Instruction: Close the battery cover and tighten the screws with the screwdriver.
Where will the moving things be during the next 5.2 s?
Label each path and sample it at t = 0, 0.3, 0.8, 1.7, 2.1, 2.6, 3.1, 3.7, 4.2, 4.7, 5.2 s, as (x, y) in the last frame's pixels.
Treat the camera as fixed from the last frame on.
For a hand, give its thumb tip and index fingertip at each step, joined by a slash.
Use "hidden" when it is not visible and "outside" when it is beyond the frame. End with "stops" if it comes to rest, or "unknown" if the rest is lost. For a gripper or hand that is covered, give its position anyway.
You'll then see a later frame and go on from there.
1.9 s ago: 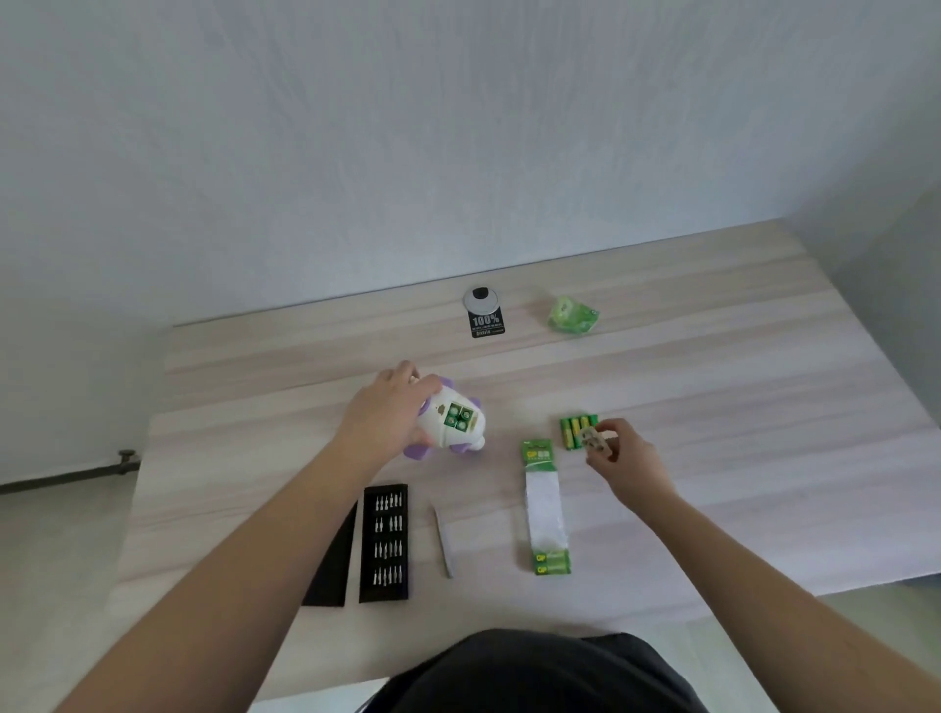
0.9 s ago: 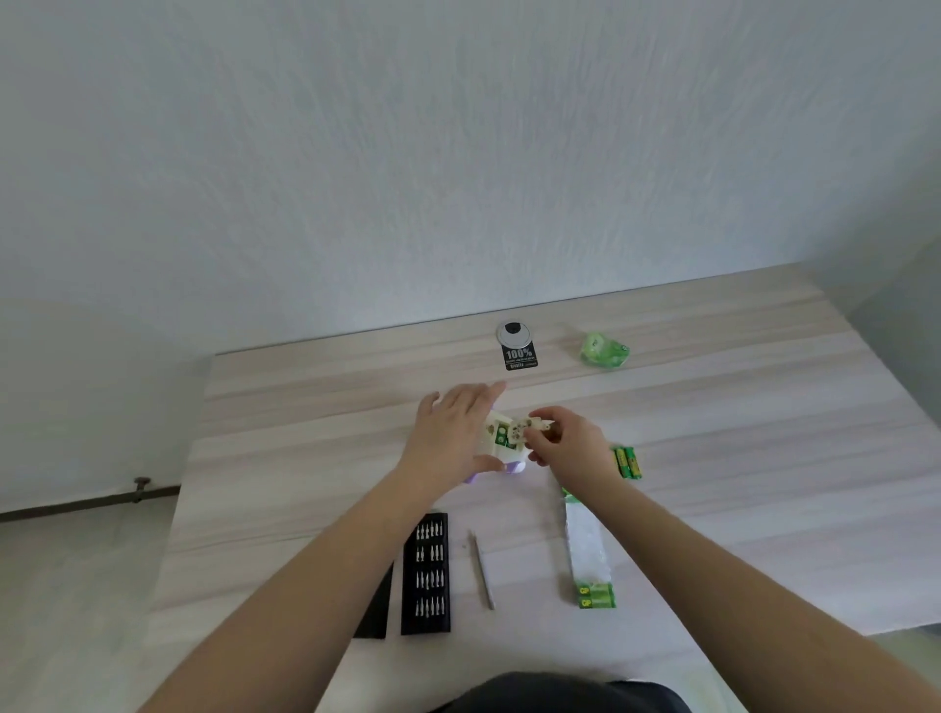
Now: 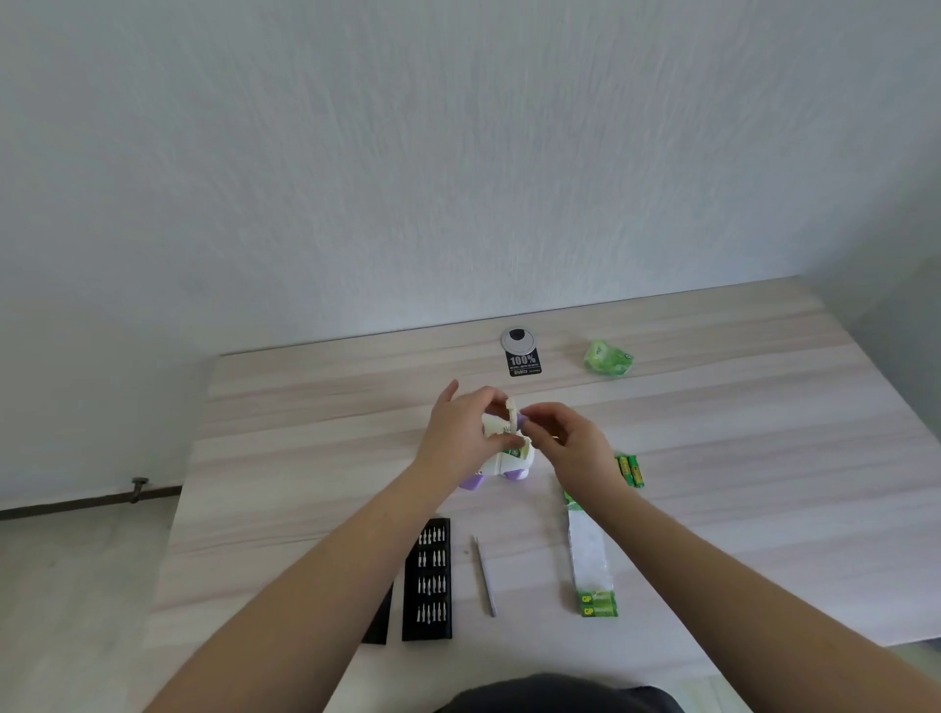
white battery cover with purple spot: (515, 416) (522, 422) (511, 440) (515, 441) (516, 439) (513, 436) (512, 436) (512, 439) (516, 442) stops
left hand: (523, 439)/(505, 404) (513, 446)/(500, 391) (515, 455)/(514, 420) (518, 452)/(515, 427) (520, 454)/(514, 425) (514, 454)/(510, 417) (513, 447)/(510, 425) stops
right hand: (527, 424)/(520, 419) (531, 421)/(530, 421) (518, 441)/(519, 438) (551, 432)/(539, 431) (529, 435)/(526, 436) (518, 434)/(523, 438) (518, 436)/(524, 440) (518, 441)/(530, 444) (533, 457)/(532, 435) (518, 457)/(520, 436) (515, 453)/(519, 435)

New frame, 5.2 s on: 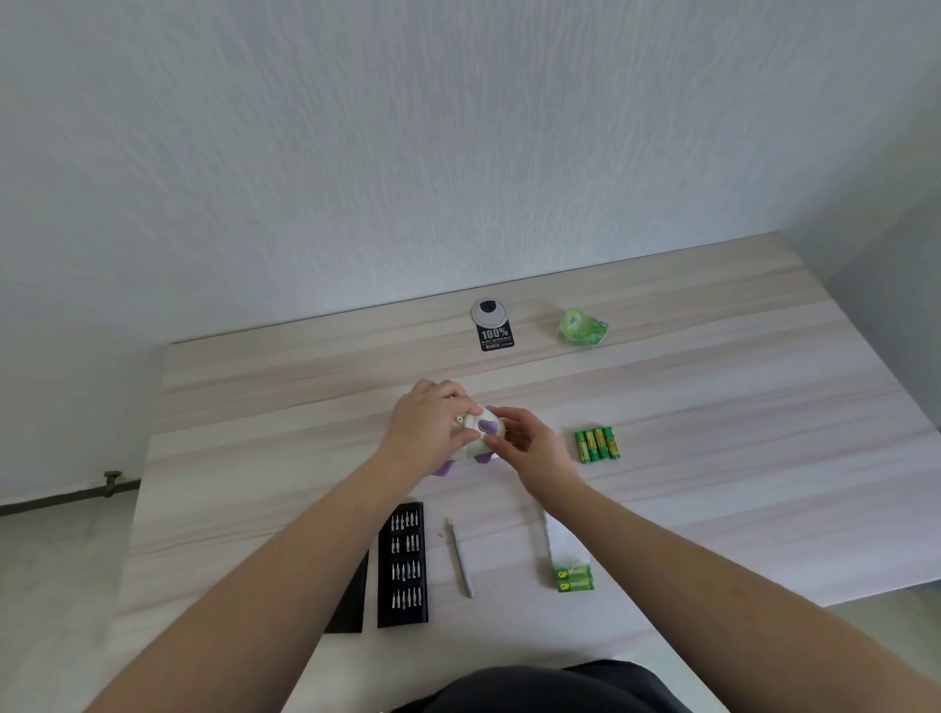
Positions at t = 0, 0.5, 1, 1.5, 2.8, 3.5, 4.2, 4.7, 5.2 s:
left hand: (480, 429)/(481, 412) (475, 431)/(476, 407) (474, 446)/(475, 400) (466, 453)/(454, 385) (466, 449)/(454, 393) (465, 450)/(454, 395) (461, 417)/(458, 395) (456, 412)/(457, 393) (460, 399)/(455, 390)
right hand: (483, 435)/(488, 415) (481, 412)/(486, 412) (474, 414)/(483, 408) (473, 417)/(478, 405) (488, 421)/(491, 422) (492, 430)/(493, 425) (491, 431)/(493, 430) (487, 419)/(489, 418) (495, 428)/(492, 423)

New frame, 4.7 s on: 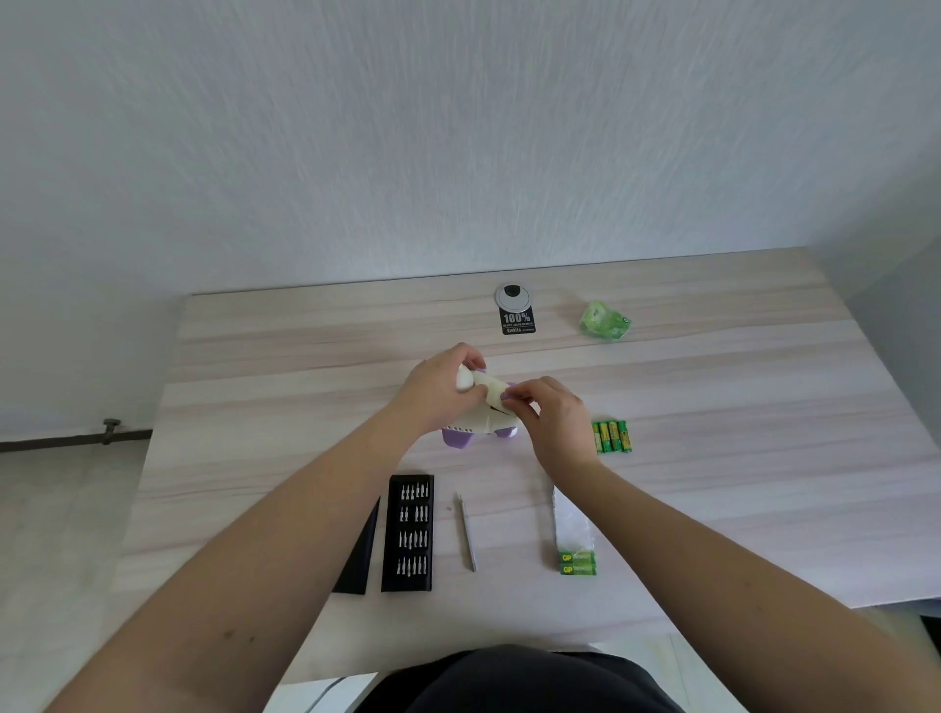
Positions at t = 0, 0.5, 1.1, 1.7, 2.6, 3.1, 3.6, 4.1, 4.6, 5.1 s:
left hand: (481, 388)/(484, 370) (486, 376)/(482, 367) (483, 369)/(481, 369) (482, 369)/(480, 366) (482, 368)/(481, 366) (498, 391)/(480, 369) (494, 394)/(483, 369) (488, 388)/(482, 364) (463, 353)/(480, 367) (463, 355)/(479, 369)
right hand: (511, 399)/(512, 398) (517, 408)/(515, 403) (515, 406)/(515, 401) (517, 406)/(517, 400) (517, 402)/(519, 401) (518, 408)/(517, 405) (509, 400)/(513, 384) (498, 389)/(498, 378) (493, 387)/(494, 377) (488, 392)/(492, 384)

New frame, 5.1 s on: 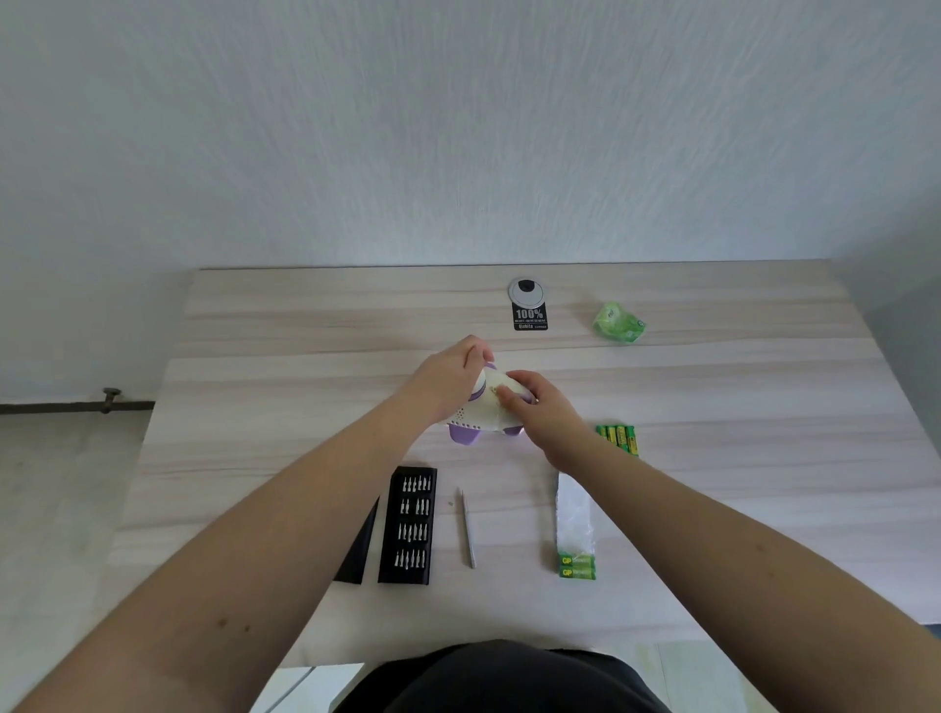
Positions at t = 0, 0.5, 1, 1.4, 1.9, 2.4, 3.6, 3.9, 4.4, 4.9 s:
white and purple toy: (482, 401) (481, 401) (480, 401) (482, 401) (480, 402) (479, 406) (464, 419) (473, 413) stops
white battery cover with purple spot: (515, 394) (513, 393) (512, 389) (514, 390) (512, 399) (512, 409) (487, 443) stops
left hand: (476, 350)/(491, 365) (475, 351)/(490, 366) (474, 352)/(494, 367) (475, 351)/(494, 364) (476, 351)/(492, 369) (479, 354)/(493, 372) (452, 406)/(433, 378) (489, 434)/(440, 369) (482, 431)/(454, 358) (473, 429)/(445, 357)
right hand: (499, 389)/(502, 381) (497, 379)/(501, 381) (491, 382)/(501, 378) (493, 381)/(502, 376) (500, 393)/(500, 380) (506, 416)/(507, 386) (500, 418)/(489, 414) (498, 425)/(496, 412) (496, 418)/(501, 411) (513, 427)/(507, 420)

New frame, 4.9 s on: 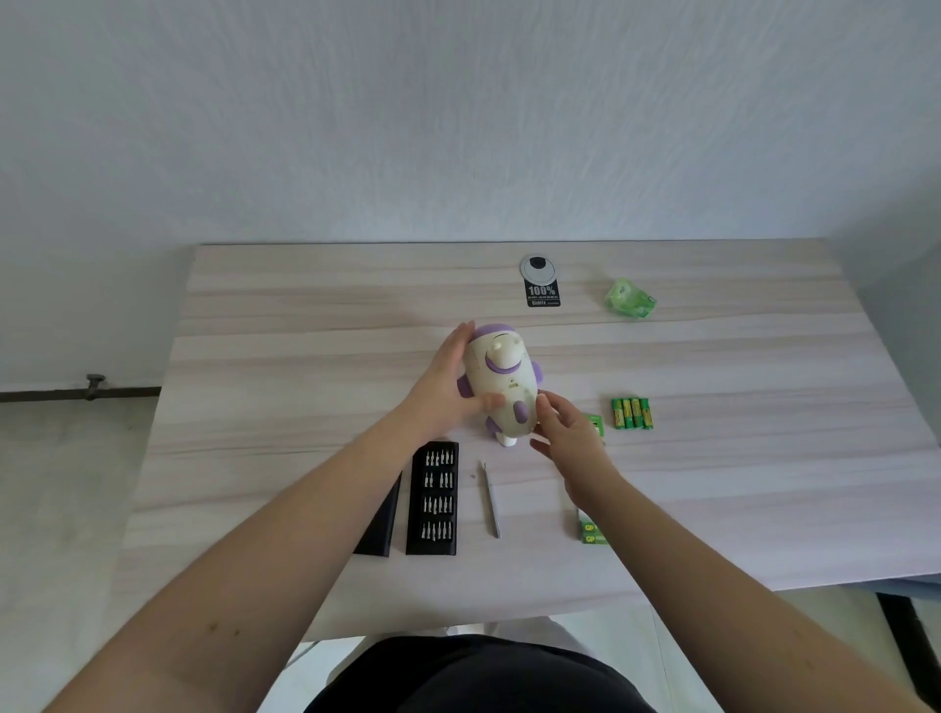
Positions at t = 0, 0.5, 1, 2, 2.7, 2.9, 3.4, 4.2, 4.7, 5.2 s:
silver screwdriver: (490, 501) (490, 501) (500, 497) (511, 434) (584, 385) (600, 390) (598, 397) (609, 403) (607, 389) (583, 392)
tiny metal screw: (472, 476) (472, 476) hidden hidden (514, 343) (519, 343) (502, 350) (533, 368) (526, 348) (538, 375)
left hand: (502, 400)/(469, 330) (465, 466)/(461, 451) (469, 471)/(468, 463) (468, 383)/(478, 378) (492, 349)/(509, 335) (491, 341)/(513, 343) (487, 337)/(506, 343) (511, 349)/(528, 373) (488, 325)/(521, 346) (539, 416)/(516, 348)
right hand: (541, 398)/(532, 391) (498, 479)/(503, 478) (499, 491)/(508, 492) (506, 440)/(507, 432) (574, 389)/(570, 386) (581, 394)/(577, 387) (584, 404)/(569, 389) (583, 397)/(581, 406) (597, 384)/(591, 392) (571, 391)/(574, 397)

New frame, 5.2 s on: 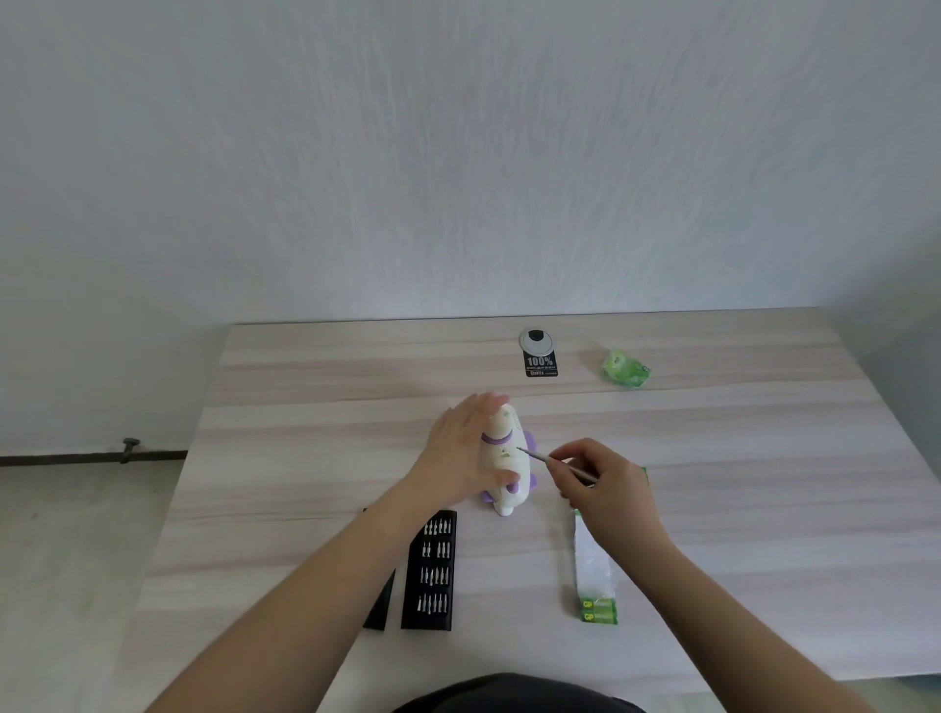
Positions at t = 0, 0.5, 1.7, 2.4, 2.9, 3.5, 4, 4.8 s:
silver screwdriver: (560, 465) (551, 461) (546, 460) (518, 437) stops
left hand: (527, 486)/(508, 419) (508, 457)/(500, 402) (511, 456)/(501, 402) (508, 455)/(495, 405) stops
right hand: (551, 464)/(553, 469) (538, 456)/(544, 463) (533, 453)/(540, 460) (522, 432)/(521, 437) (517, 434)/(528, 431) (517, 428)/(535, 434) (515, 424)/(531, 431) (526, 440)/(521, 432)

